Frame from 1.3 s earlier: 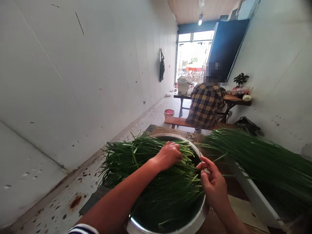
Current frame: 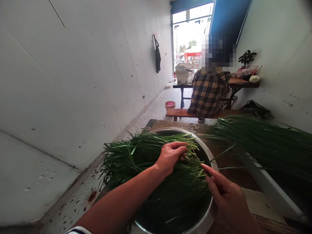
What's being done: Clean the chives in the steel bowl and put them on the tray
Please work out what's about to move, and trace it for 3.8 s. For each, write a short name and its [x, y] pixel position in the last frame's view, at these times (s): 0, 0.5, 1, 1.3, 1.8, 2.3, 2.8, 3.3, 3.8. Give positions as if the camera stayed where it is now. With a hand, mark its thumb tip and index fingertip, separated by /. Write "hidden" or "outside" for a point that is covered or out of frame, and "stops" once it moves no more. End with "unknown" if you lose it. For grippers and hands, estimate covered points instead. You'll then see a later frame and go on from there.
thin yellowish chive strand: [197, 157] [194, 157] [194, 157] [193, 157] [193, 157] [194, 158] [194, 157] [194, 158] [203, 158]
left hand: [190, 147]/[189, 145] [189, 146]/[187, 144] [189, 145]/[186, 144] [189, 145]/[186, 144] [189, 144]/[188, 145] [188, 144]/[187, 144] [189, 145]/[188, 144] [190, 147]/[190, 146] [187, 152]/[190, 153]

